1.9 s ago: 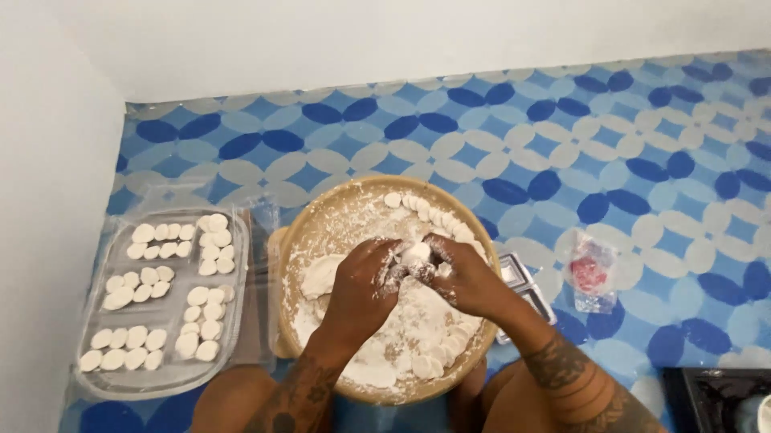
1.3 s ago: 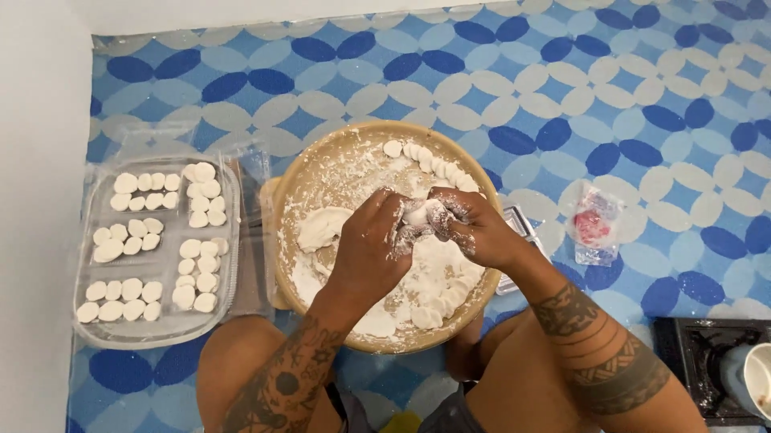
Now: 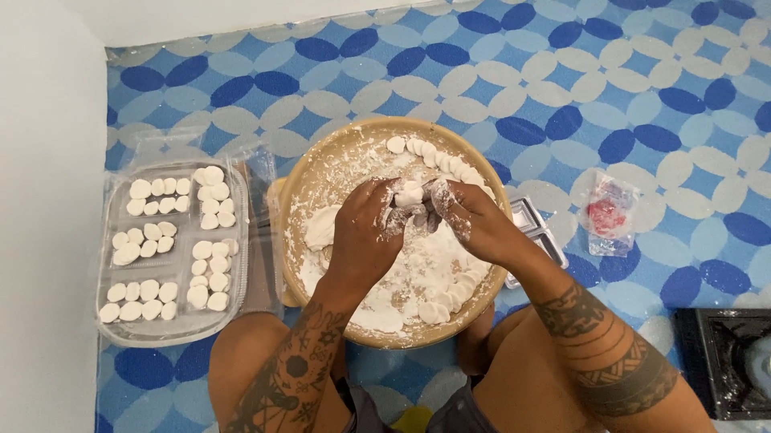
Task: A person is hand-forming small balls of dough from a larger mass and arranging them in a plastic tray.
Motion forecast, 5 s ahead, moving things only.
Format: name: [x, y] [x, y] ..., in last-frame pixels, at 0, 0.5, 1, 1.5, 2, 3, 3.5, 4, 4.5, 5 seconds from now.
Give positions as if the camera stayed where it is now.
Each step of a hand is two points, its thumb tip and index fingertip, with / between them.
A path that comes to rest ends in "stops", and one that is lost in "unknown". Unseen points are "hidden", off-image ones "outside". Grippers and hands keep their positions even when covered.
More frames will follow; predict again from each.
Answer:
small white dough disc: [410, 196] [416, 194] [419, 212] [414, 187] [419, 208] [430, 194] [428, 199] [420, 201] [417, 194] [429, 194]
left hand: [404, 211]/[398, 190] [408, 211]/[405, 185] [407, 223]/[408, 210] [407, 209]/[401, 192] [417, 215]/[415, 196] [427, 217]/[423, 195] [420, 218]/[419, 201] [419, 221]/[415, 192] [408, 204]/[403, 186] [416, 200]/[415, 196]
right hand: [428, 177]/[416, 215] [414, 203]/[416, 176] [416, 210]/[419, 203] [429, 176]/[423, 171] [418, 209]/[413, 164] [416, 205]/[406, 177] [421, 205]/[410, 179] [414, 211]/[412, 212] [422, 202]/[419, 208] [429, 201]/[427, 195]

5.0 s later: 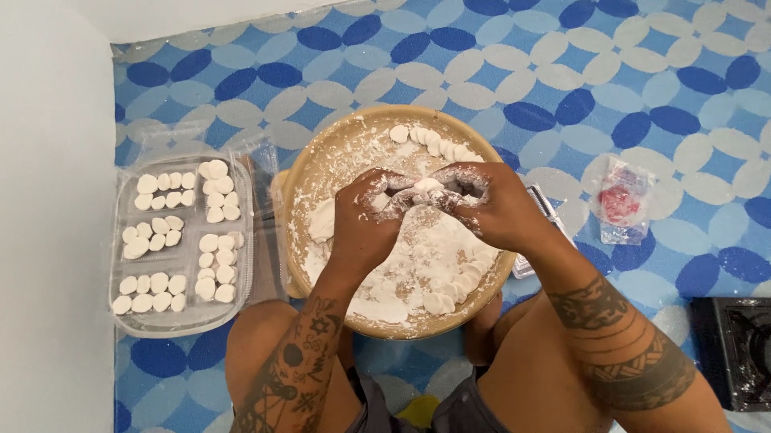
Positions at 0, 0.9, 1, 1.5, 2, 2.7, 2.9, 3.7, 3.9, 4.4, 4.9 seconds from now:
small white dough disc: [428, 186] [442, 152] [442, 141] [429, 139] [429, 123] [425, 144] [430, 144] [427, 152] [430, 167] [436, 169] [427, 175]
left hand: [415, 193]/[414, 189] [416, 164]/[419, 161] [422, 159]/[424, 150] [407, 161]/[405, 155] [424, 161]/[412, 128] [416, 159]/[409, 135] [426, 166]/[416, 139] [415, 174]/[415, 158] [420, 191]/[413, 156] [417, 192]/[423, 170] [430, 204]/[420, 166]
right hand: [427, 194]/[426, 188] [452, 147]/[448, 157] [441, 140]/[440, 145] [424, 143]/[423, 147] [428, 125]/[424, 123] [423, 136]/[424, 127] [431, 140]/[433, 132] [440, 151]/[438, 139] [429, 163]/[427, 144] [420, 188]/[423, 151] [433, 176]/[428, 149]

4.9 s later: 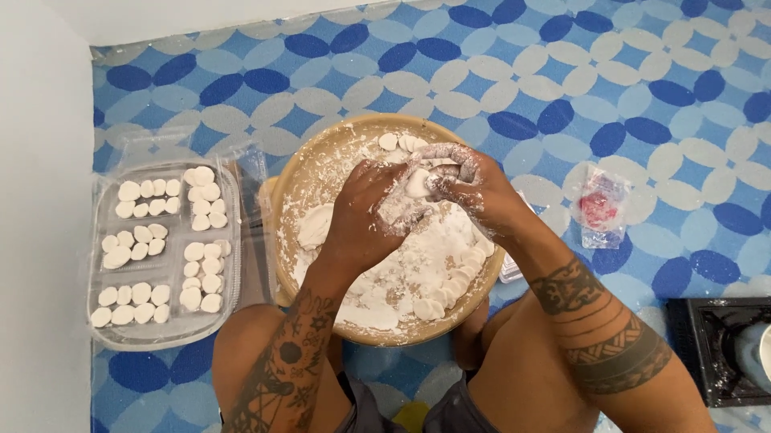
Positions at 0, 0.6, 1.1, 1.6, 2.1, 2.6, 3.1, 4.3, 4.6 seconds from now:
small white dough disc: [418, 183] [412, 197] [402, 199] [395, 192] [404, 197] [398, 198] [410, 189] [405, 194] [402, 193]
left hand: [422, 211]/[412, 174] [405, 223]/[402, 196] [392, 221]/[394, 195] [390, 220]/[385, 183] [396, 213]/[391, 183] [403, 218]/[393, 182] [400, 204]/[394, 195] [388, 202]/[389, 209] [386, 192]/[389, 197]
right hand: [424, 184]/[419, 157] [400, 211]/[396, 170] [392, 216]/[386, 171] [406, 197]/[402, 168] [404, 199]/[395, 178] [401, 201]/[398, 175] [416, 197]/[415, 182] [406, 202]/[398, 181] [410, 206]/[405, 169]

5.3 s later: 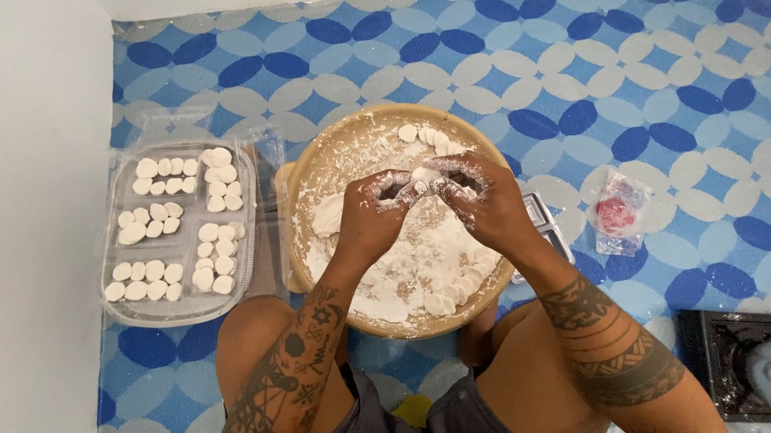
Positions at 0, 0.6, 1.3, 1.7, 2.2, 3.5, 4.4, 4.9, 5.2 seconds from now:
small white dough disc: [424, 177] [431, 191] [436, 183] [436, 175] [430, 182] [433, 187] stops
left hand: [416, 189]/[419, 192] [425, 199]/[426, 198] [429, 179]/[431, 186] [429, 180]/[426, 187] [417, 184]/[423, 193] [420, 181]/[419, 182] [418, 188]/[420, 191] [421, 190]/[419, 190] [418, 196]/[415, 198]
right hand: [436, 180]/[431, 163] [445, 193]/[435, 175] [442, 194]/[433, 167] [449, 178]/[438, 144] [445, 183]/[433, 156] [439, 190]/[429, 171] [438, 197]/[429, 162] [442, 191]/[434, 171] [439, 191]/[435, 169]

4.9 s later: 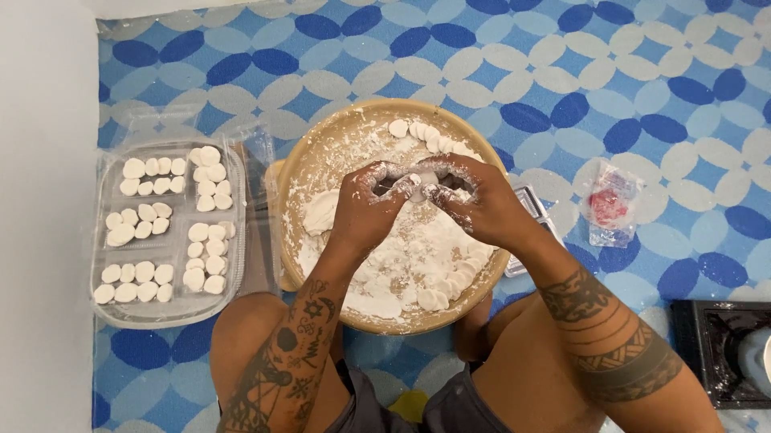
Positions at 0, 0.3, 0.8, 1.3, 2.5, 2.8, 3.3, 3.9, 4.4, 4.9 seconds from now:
small white dough disc: [423, 184] [422, 180] [418, 184] [416, 178] [414, 305] stops
small white dough lump: hidden hidden hidden hidden hidden hidden hidden [350, 232] [382, 213] [407, 191]
left hand: [410, 185]/[408, 185] [407, 190]/[404, 193] [406, 186]/[404, 189] [409, 189]/[409, 187] [392, 303]/[399, 278] [365, 250]/[349, 227] [359, 243]/[351, 227] [348, 248]/[351, 232] [398, 216]/[390, 197] [409, 199]/[404, 174]
right hand: [430, 185]/[422, 165] [427, 185]/[423, 162] [426, 186]/[417, 163] [431, 176]/[425, 152] [453, 305]/[447, 278] [451, 300]/[444, 271] [438, 296]/[434, 273] [439, 287]/[437, 268] [407, 244]/[414, 200] [410, 206]/[414, 190]

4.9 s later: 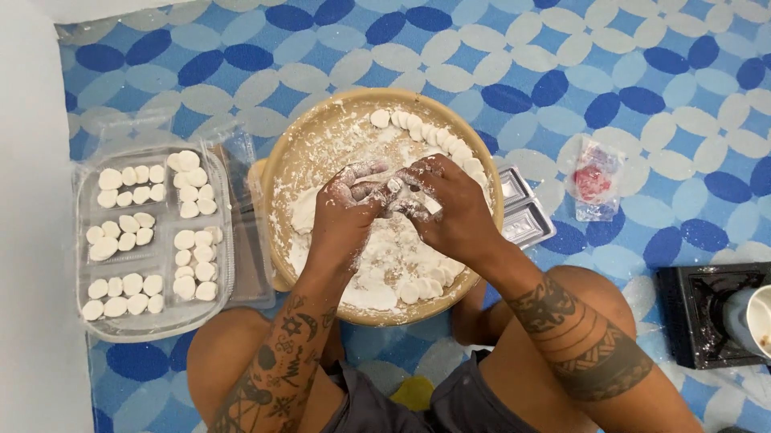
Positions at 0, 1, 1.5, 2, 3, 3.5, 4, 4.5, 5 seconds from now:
small white dough lump: [395, 183] [403, 169] [406, 193] [395, 213] [404, 176] [399, 186] [408, 190] [403, 183] [407, 200]
left hand: [398, 191]/[391, 166] [355, 218]/[348, 209] [318, 253]/[324, 246] [385, 229]/[381, 209] [397, 194]/[385, 169] [397, 195]/[389, 180] [404, 201]/[396, 186] [395, 206]/[386, 177] [397, 206]/[397, 196]
right hand: [399, 198]/[402, 181] [403, 174]/[404, 162] [403, 201]/[402, 187] [401, 200]/[389, 196] [404, 173]/[406, 159] [396, 199]/[393, 174] [405, 178]/[403, 180] [413, 181]/[403, 160] [406, 189]/[406, 190]

